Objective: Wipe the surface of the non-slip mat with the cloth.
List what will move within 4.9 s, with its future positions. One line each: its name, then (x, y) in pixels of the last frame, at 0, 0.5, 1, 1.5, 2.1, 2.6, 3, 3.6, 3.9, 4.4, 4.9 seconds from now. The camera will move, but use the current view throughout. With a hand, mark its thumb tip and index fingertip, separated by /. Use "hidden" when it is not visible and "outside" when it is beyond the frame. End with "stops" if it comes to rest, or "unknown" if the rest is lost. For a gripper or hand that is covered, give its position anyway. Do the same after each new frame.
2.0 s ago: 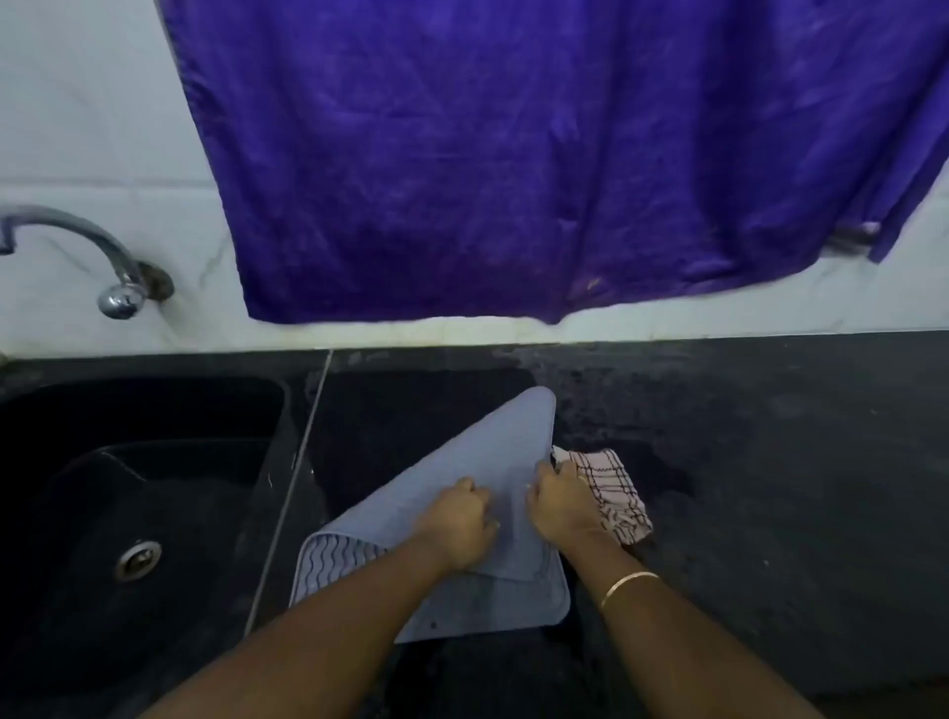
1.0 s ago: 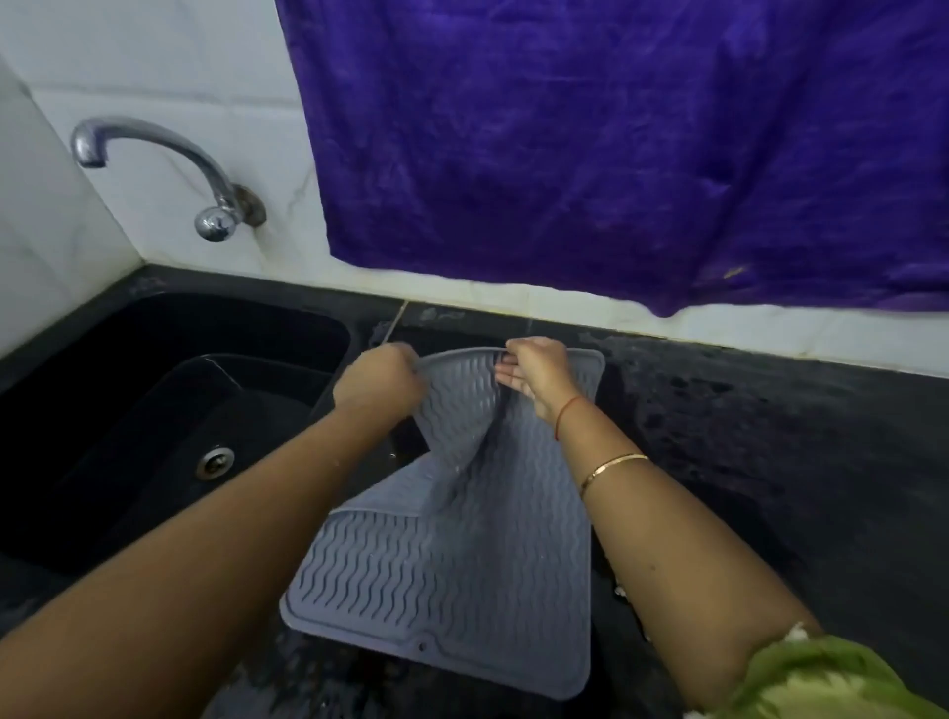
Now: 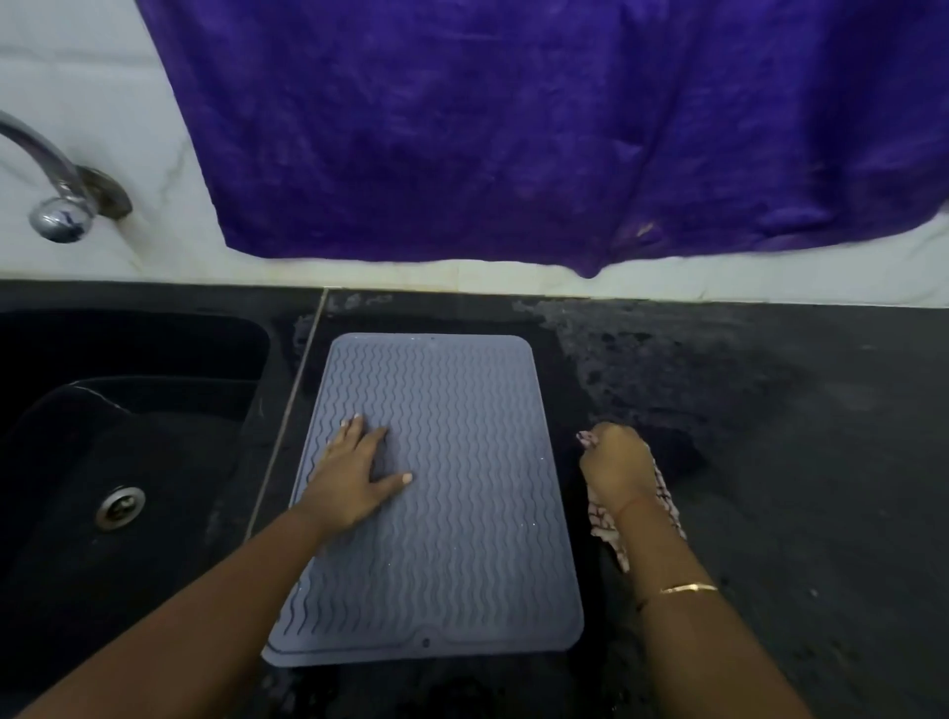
pink checked cloth: (626, 501) (396, 374) (363, 332) (374, 327) (380, 294) (397, 329) (361, 333) (378, 329) (352, 338) (338, 348) (320, 382)
left hand: (411, 471)/(382, 420) (358, 455)/(347, 415) (358, 457)/(342, 428) (361, 455)/(344, 424) (361, 458)/(346, 431) (342, 374)/(342, 340) (351, 395)/(348, 336) (344, 386)/(343, 332) (318, 344)/(345, 340) (327, 338)/(345, 344) (343, 340)/(347, 334)
right hand: (597, 453)/(593, 459) (381, 392)/(388, 352) (367, 343)/(369, 323) (380, 342)/(374, 318) (414, 322)/(396, 281) (406, 350)/(412, 318) (359, 354)/(362, 329) (388, 343)/(383, 321) (355, 350)/(349, 324) (341, 364)/(335, 341) (327, 401)/(318, 385)

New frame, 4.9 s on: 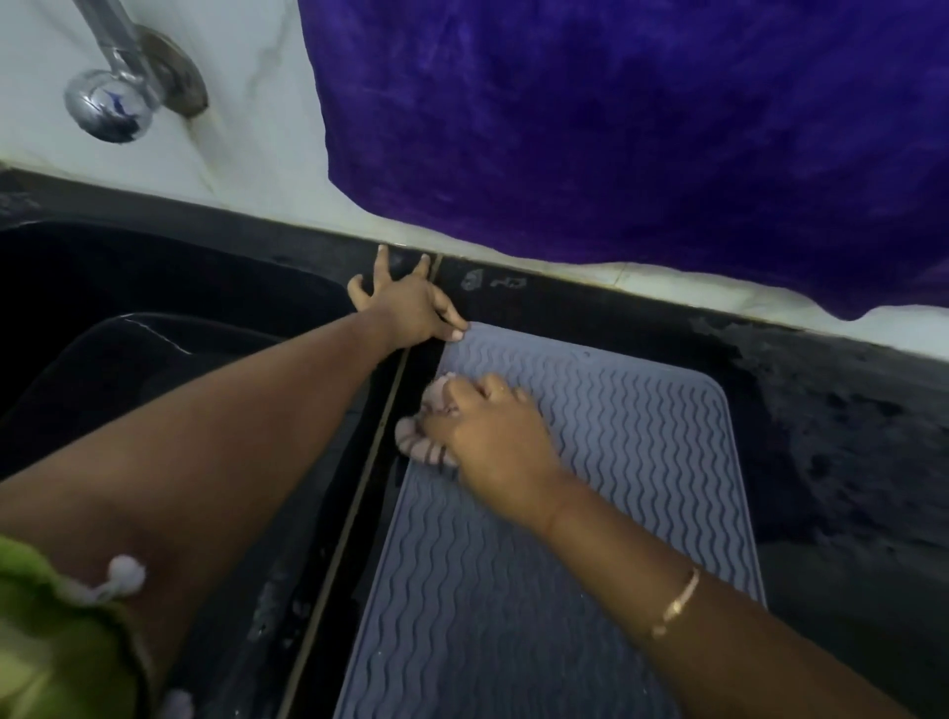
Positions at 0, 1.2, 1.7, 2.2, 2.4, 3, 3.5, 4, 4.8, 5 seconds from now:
pink checked cloth: (442, 422) (447, 434) (438, 501) (373, 718) (411, 533) (409, 584) (396, 683) outside (532, 479) (493, 463)
left hand: (460, 338)/(465, 329) (448, 384)/(459, 358) (445, 444)/(448, 420) (452, 444)/(456, 386) (452, 453)/(456, 387) (453, 463)/(460, 414) (445, 463)/(456, 411) (434, 460)/(453, 406) (455, 487)/(455, 421) (466, 490)/(464, 428)
right hand: (438, 437)/(424, 405) (445, 447)/(444, 385) (459, 508)/(417, 470) (391, 700)/(332, 665) (430, 543)/(410, 503) (423, 585)/(394, 536) (427, 678)/(370, 633) outside (519, 509)/(543, 454) (496, 484)/(494, 431)

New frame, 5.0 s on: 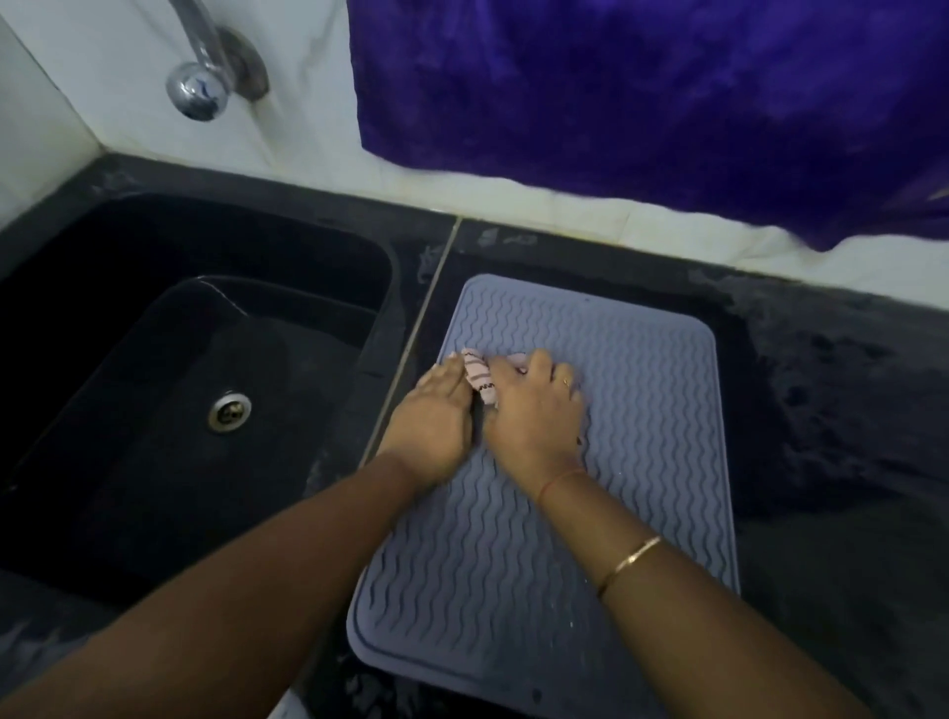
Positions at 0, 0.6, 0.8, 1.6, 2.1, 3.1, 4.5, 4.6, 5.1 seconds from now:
pink checked cloth: (497, 378) (507, 284) (500, 299) (468, 466) (408, 573) (419, 624) (554, 288) (577, 290) (565, 296)
left hand: (474, 400)/(475, 355) (474, 394)/(478, 339) (472, 388)/(478, 337) (468, 395)/(477, 350) (465, 398)/(476, 351) (474, 406)/(474, 354) (500, 391)/(492, 340) stops
right hand: (498, 394)/(498, 353) (520, 293)/(511, 266) (506, 309)/(502, 281) (473, 489)/(476, 450) (419, 596)/(406, 556) (435, 664)/(416, 602) (566, 300)/(566, 271) (585, 310)/(597, 279) (580, 305)/(579, 280)

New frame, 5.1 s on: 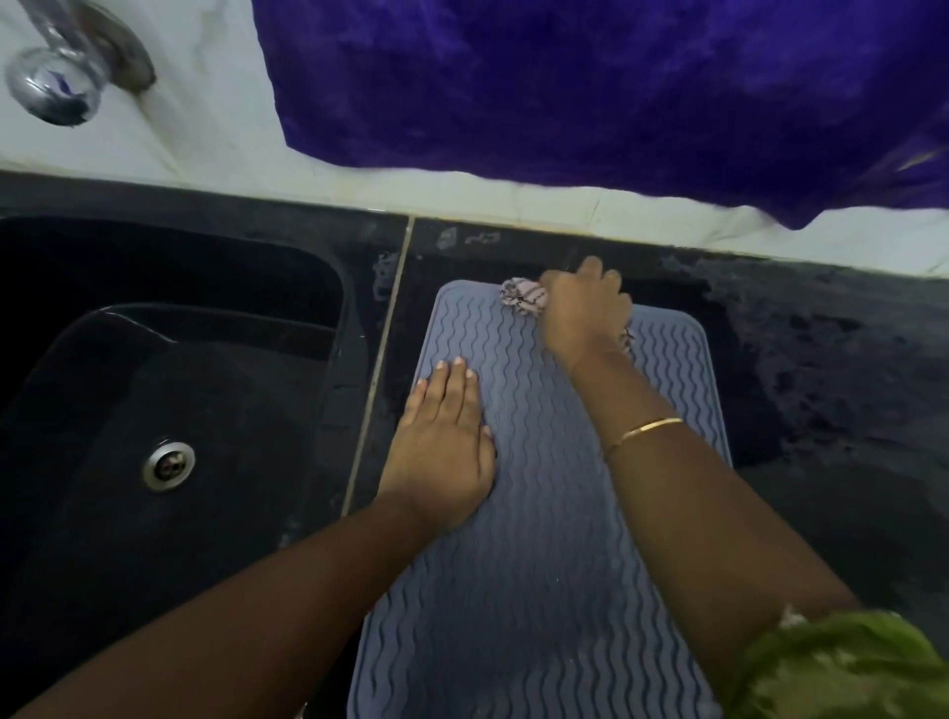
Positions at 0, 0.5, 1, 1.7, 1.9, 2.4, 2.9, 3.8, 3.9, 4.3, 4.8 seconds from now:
pink checked cloth: (540, 299) (505, 401) (503, 379) (508, 483) (506, 412) (500, 478) (498, 484) (526, 590) (573, 460) (552, 306) (538, 296)
left hand: (487, 422)/(471, 360) (488, 425)/(473, 362) (482, 413)/(468, 359) (481, 434)/(466, 361) (477, 414)/(464, 358) (475, 407)/(465, 360) (474, 408)/(463, 360) (489, 419)/(482, 367) (492, 418)/(480, 375) (497, 400)/(498, 351) (500, 400)/(498, 348)
right hand: (558, 308)/(553, 280) (508, 405)/(502, 375) (513, 388)/(505, 359) (521, 499)/(516, 466) (521, 423)/(516, 388) (524, 497)/(514, 454) (520, 501)/(509, 457) (536, 625)/(518, 566) (562, 487)/(562, 442) (560, 313)/(550, 286) (552, 299)/(541, 272)

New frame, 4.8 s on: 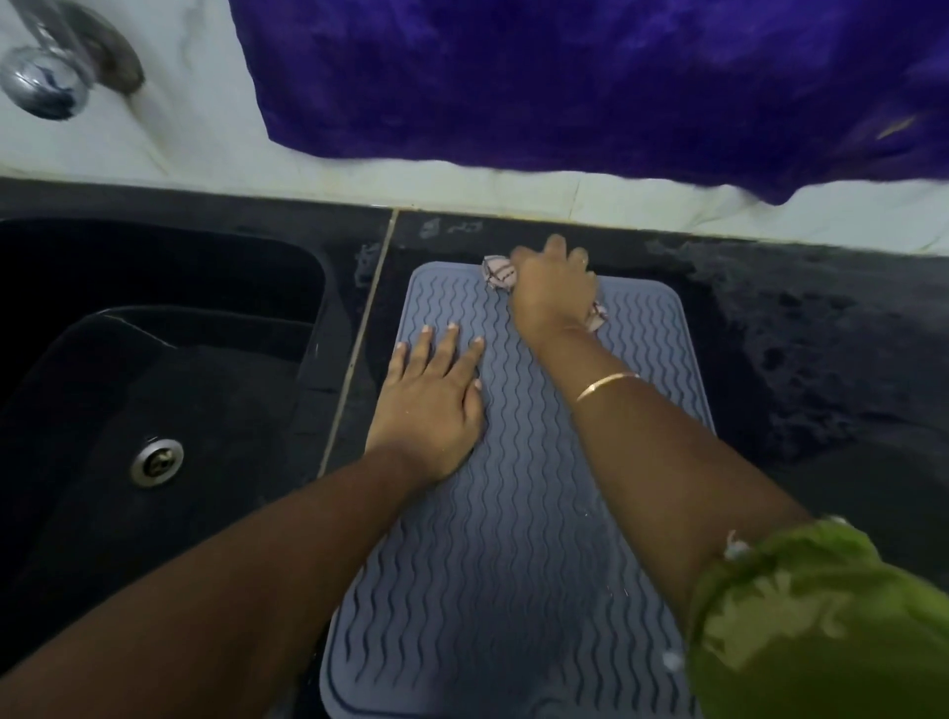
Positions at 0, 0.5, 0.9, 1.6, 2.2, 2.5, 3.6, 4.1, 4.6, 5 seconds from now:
pink checked cloth: (519, 280) (518, 340) (506, 521) (505, 639) (509, 602) (593, 420) (547, 268) (548, 428) (547, 445) (552, 417)
left hand: (476, 377)/(477, 329) (477, 377)/(477, 327) (473, 371)/(475, 327) (481, 373)/(470, 333) (471, 376)/(471, 335) (489, 394)/(497, 354) (511, 387)/(512, 338) stops
right hand: (532, 281)/(521, 257) (531, 356)/(525, 310) (510, 587)/(511, 518) (525, 704)/(520, 631) (522, 646)/(521, 589) (600, 421)/(587, 400) (559, 282)/(558, 253) (545, 452)/(555, 415) (552, 483)/(561, 440) (562, 440)/(569, 400)

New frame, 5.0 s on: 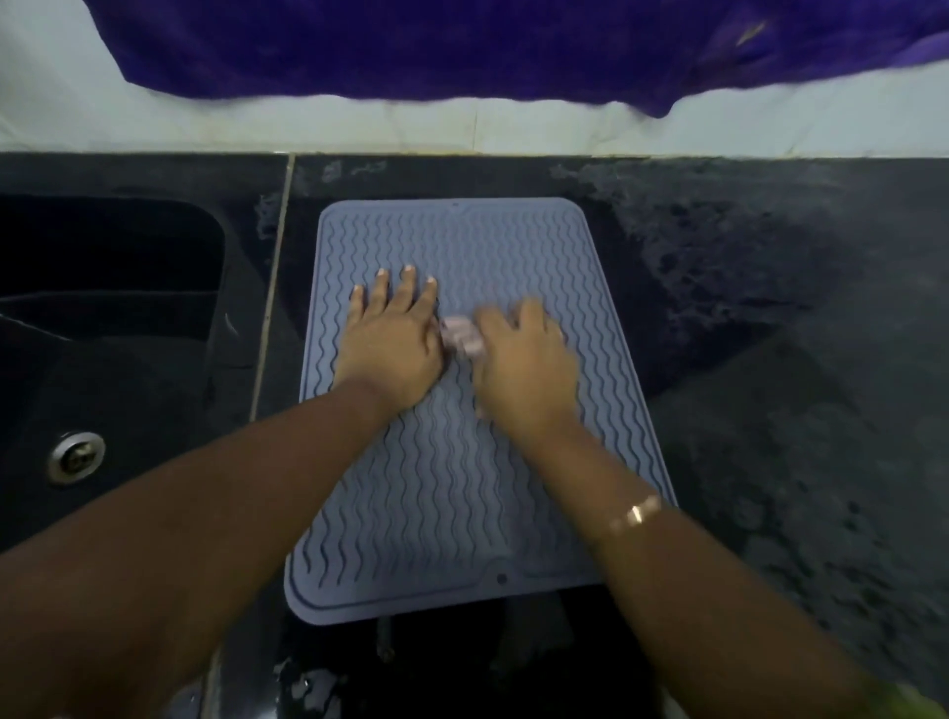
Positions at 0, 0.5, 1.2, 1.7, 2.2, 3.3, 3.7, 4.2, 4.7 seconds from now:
pink checked cloth: (474, 340) (484, 481) (483, 272) (493, 196) (493, 308) (500, 283) (523, 500) (534, 442) (550, 329)
left hand: (433, 319)/(426, 271) (429, 314)/(421, 270) (444, 328)/(445, 285) (447, 313)/(431, 272) (444, 310)/(430, 269) (440, 312)/(424, 272) (441, 314)/(428, 275) (441, 312)/(428, 276) (458, 313)/(436, 264)
right hand: (486, 360)/(488, 322) (492, 535)/(496, 477) (504, 221)/(541, 195) (505, 222)/(503, 173) (497, 331)/(508, 278) (507, 291)/(512, 242) (530, 557)/(517, 484) (560, 485)/(529, 431) (546, 308)/(547, 304)

